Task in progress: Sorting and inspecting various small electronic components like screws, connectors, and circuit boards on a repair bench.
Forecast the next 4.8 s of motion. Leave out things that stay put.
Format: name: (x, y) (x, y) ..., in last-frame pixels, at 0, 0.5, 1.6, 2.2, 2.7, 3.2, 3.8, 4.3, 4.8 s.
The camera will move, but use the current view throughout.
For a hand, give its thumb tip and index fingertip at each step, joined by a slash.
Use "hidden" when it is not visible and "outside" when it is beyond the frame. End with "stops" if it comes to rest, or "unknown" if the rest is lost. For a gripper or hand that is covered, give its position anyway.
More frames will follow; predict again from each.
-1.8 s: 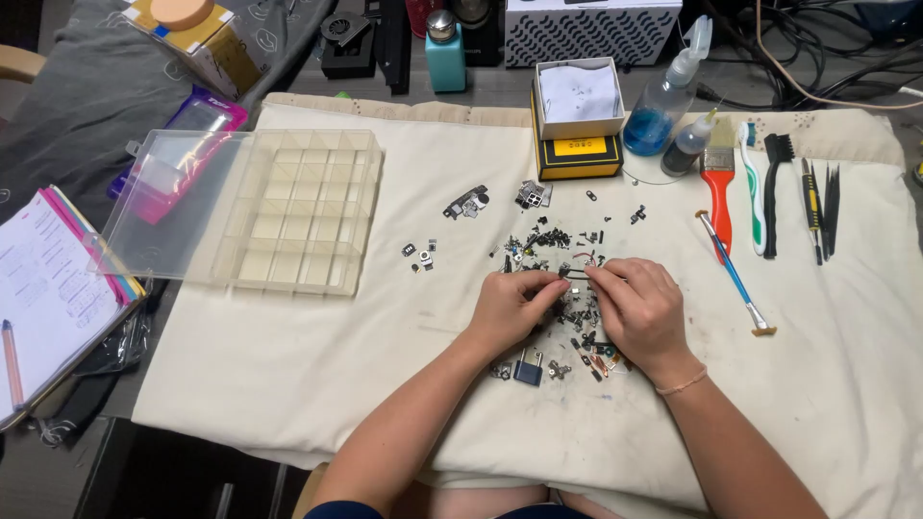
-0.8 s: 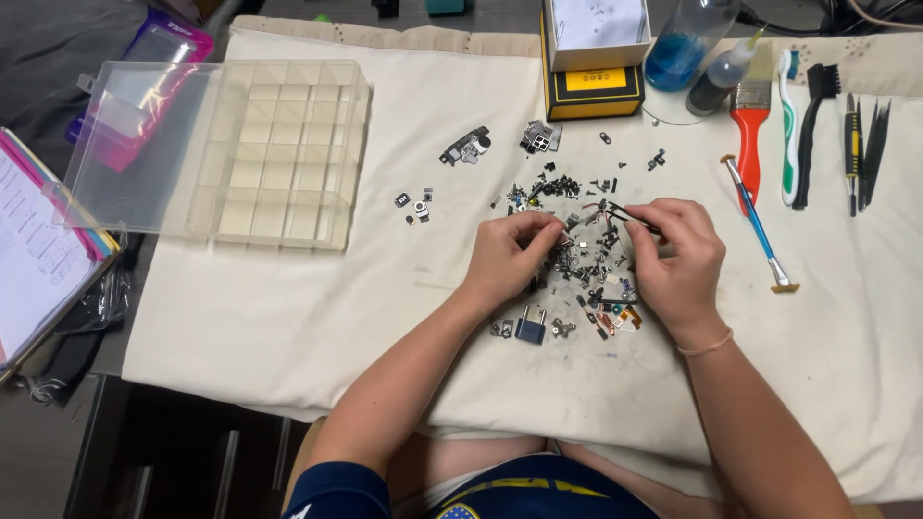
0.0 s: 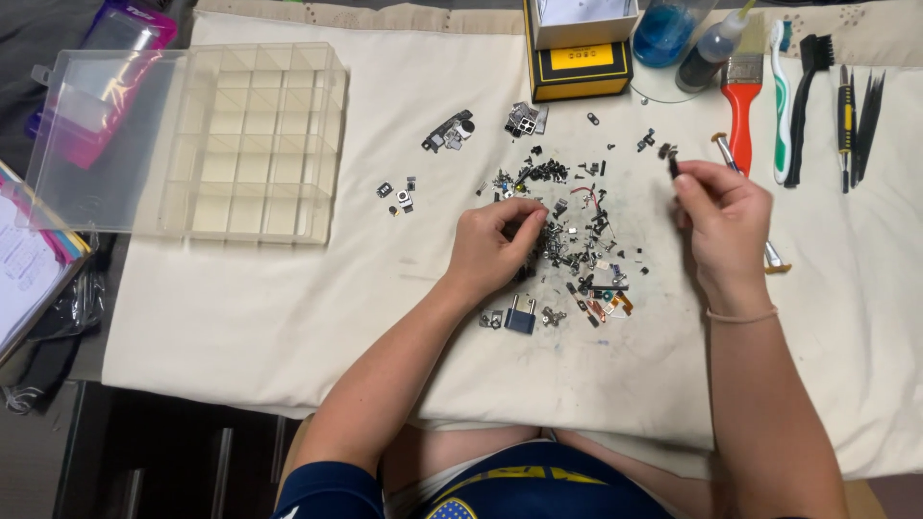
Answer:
black curved tweezers: (674, 167) (690, 153) (591, 214) (591, 205) (591, 210) (595, 203) (439, 196) (540, 199) (528, 199)
small square camera module: hidden hidden (563, 206) (563, 206) (564, 207) (569, 200) (413, 201) stops
left hand: (540, 216)/(547, 215) (539, 212)/(543, 214) (469, 164)/(477, 164) (474, 164)/(480, 164) (478, 165)/(483, 163) (513, 199)/(512, 195) (619, 383)/(657, 359) (619, 362)/(641, 358) (358, 141)/(383, 179)
right hand: (678, 176)/(677, 167) (704, 163)/(699, 150) (603, 221)/(594, 209) (599, 210)/(594, 200) (596, 216)/(592, 206) (603, 210)/(599, 199) (448, 200)/(440, 192) (545, 203)/(537, 191) (535, 200)/(528, 194)

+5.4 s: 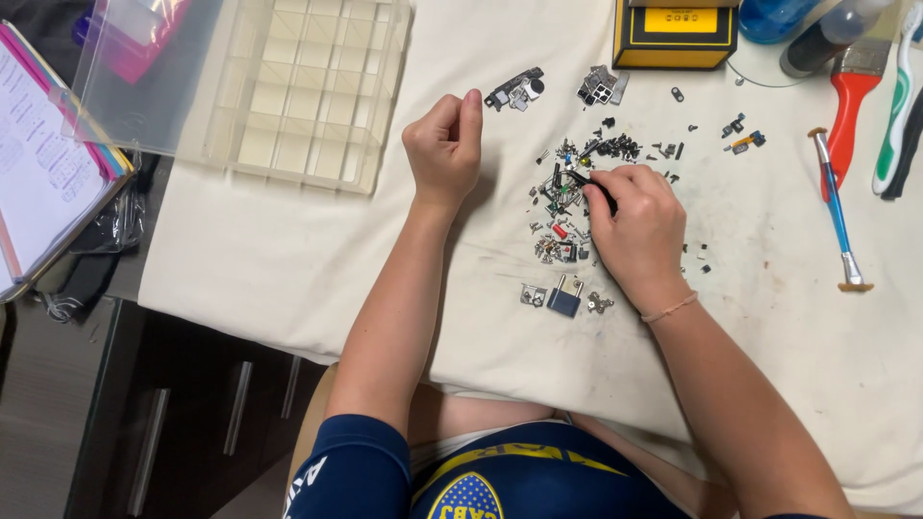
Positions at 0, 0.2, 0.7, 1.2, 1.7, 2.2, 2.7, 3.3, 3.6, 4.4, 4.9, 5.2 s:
black curved tweezers: (586, 182) (583, 180) (573, 177) (630, 164) (798, 197) (799, 203) (709, 189) (620, 145) (614, 145) (733, 162) (787, 212) (786, 215)
short black strip: (557, 176) (557, 176) (553, 173) (612, 156) (779, 184) stops
short black strip: hidden hidden hidden hidden hidden hidden hidden hidden hidden (713, 143) (782, 189) (783, 188)
left hand: (471, 98)/(454, 142) (465, 95)/(465, 142) (460, 93)/(467, 136) (470, 93)/(472, 138) (475, 98)/(462, 146) (478, 99)/(463, 146) (494, 107)/(473, 147) (504, 102)/(502, 143) (505, 103)/(502, 141) (510, 107)/(485, 149) stops
right hand: (592, 185)/(593, 176) (586, 186)/(587, 178) (582, 185)/(581, 181) (632, 167)/(632, 163) (816, 213)/(810, 206) (809, 215)/(811, 208) (717, 196)/(715, 184) (625, 148)/(621, 147) (622, 145)/(620, 146) (743, 171)/(737, 165) (800, 231)/(794, 220) (799, 232)/(795, 222)

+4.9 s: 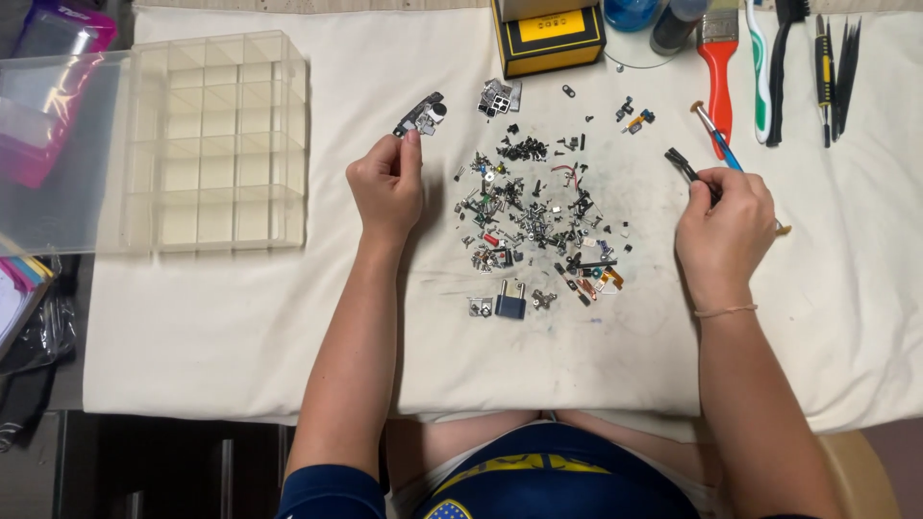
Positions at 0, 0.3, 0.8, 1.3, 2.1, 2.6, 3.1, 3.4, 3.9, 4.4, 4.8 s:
black curved tweezers: (692, 176) (693, 178) (672, 225) (618, 267) (686, 173) (691, 184) (624, 161) (601, 149) (609, 148) stops
long black strip: (598, 264) (598, 264) (598, 264) (594, 263) (673, 161) (676, 168) hidden hidden hidden hidden hidden
left hand: (410, 136)/(396, 179) (409, 135)/(396, 178) (406, 136)/(389, 180) (404, 135)/(412, 172) (410, 134)/(393, 178) (408, 137)/(392, 179) (410, 135)/(395, 178) (407, 131)/(417, 169) stops
right hand: (707, 190)/(701, 182) (707, 191)/(702, 183) (680, 235)/(675, 226) (626, 268)/(622, 261) (702, 187)/(694, 180) (700, 200)/(699, 186) (629, 171)/(627, 157) (610, 160)/(611, 149) (622, 158)/(620, 149) (623, 157)/(622, 147) (613, 155)/(614, 144)

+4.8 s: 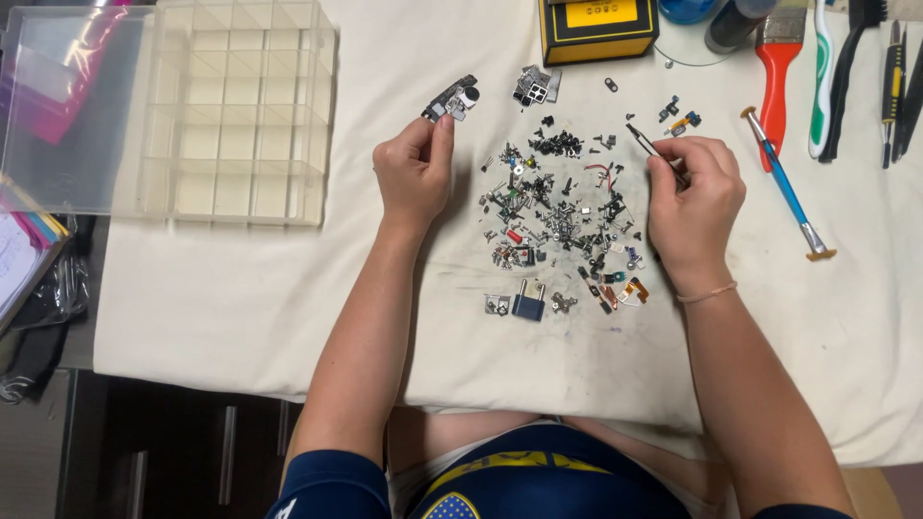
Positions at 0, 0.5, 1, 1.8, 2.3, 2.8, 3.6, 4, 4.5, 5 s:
black curved tweezers: (652, 150) (578, 198) (584, 186) (648, 107) (647, 127) (591, 165) (569, 128) (573, 130) (569, 131) (560, 131)
tiny black plastic piece: (629, 127) (559, 193) (564, 184) (608, 89) stops
left hand: (441, 118)/(445, 155) (562, 214)/(563, 185) (550, 202)/(559, 179) (488, 143)/(489, 152) (489, 140)/(490, 152) (486, 139)/(487, 148) (487, 136)/(491, 139) (489, 136)/(493, 139) (494, 131)/(494, 127) (490, 128)/(494, 128)
right hand: (654, 158)/(658, 148) (601, 203)/(593, 202) (608, 184)/(600, 182) (650, 111)/(648, 98) (658, 135)/(654, 124) (604, 172)/(597, 164) (583, 133)/(576, 121) (585, 138)/(580, 123) (576, 134)/(571, 124) (569, 137)/(565, 127)

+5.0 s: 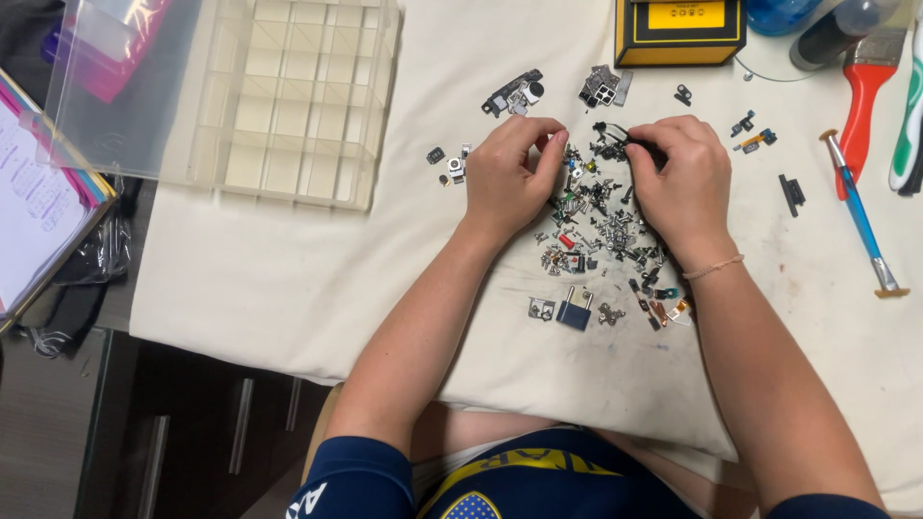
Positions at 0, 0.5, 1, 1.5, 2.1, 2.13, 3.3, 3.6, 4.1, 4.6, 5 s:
black curved tweezers: (625, 137) (618, 135) (702, 112) (699, 119) (699, 153) (698, 152) (697, 118) (618, 109) (609, 118) (609, 161) (591, 150)
small black square component: (600, 127) (600, 127) (686, 103) (687, 115) stops
small black round disc: hidden hidden hidden hidden hidden hidden (677, 111) (600, 96) (552, 87) stops
left hand: (561, 129)/(564, 130) (561, 131)/(564, 133) (555, 132)/(562, 142) (556, 134)/(561, 142) (553, 133)/(558, 142) (553, 133)/(558, 142) (553, 132)/(558, 140) (421, 119)/(383, 82) (436, 116)/(400, 78) (504, 151)/(522, 165) (502, 155)/(523, 167)
right hand: (633, 144)/(631, 134) (629, 140)/(626, 131) (713, 122)/(709, 116) (712, 124)/(704, 120) (707, 161)/(705, 149) (705, 161)/(703, 149) (708, 125)/(703, 119) (629, 114)/(624, 106) (610, 118)/(604, 105) (618, 167)/(613, 157) (604, 156)/(599, 151)

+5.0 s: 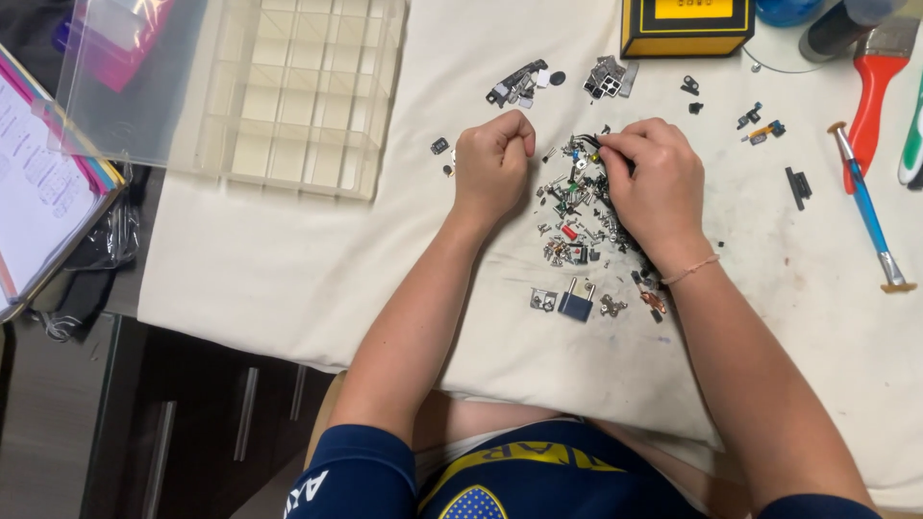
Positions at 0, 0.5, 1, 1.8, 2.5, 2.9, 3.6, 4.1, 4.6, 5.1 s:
black curved tweezers: (596, 141) (593, 144) (593, 148) (717, 174) (812, 149) (804, 149) (806, 150) (794, 154) (802, 168) (809, 256)
tiny blue connector: (577, 150) (577, 150) (577, 151) (698, 167) (787, 131) (778, 137) (780, 139) (766, 143) (775, 160) (776, 241)
left hand: (507, 145)/(528, 157) (507, 142)/(526, 156) (506, 143)/(527, 156) (500, 141)/(521, 152) (501, 146)/(519, 153) (508, 156)/(526, 162) (626, 292)/(625, 306) (610, 285)/(612, 293) (592, 266)/(596, 272) (535, 178)/(546, 189)
right hand: (609, 147)/(604, 142) (605, 152)/(602, 147) (605, 154)/(602, 149) (720, 187)/(724, 176) (821, 158)/(821, 151) (814, 161)/(813, 152) (816, 165)/(811, 155) (804, 165)/(801, 158) (812, 181)/(809, 172) (822, 270)/(815, 266)

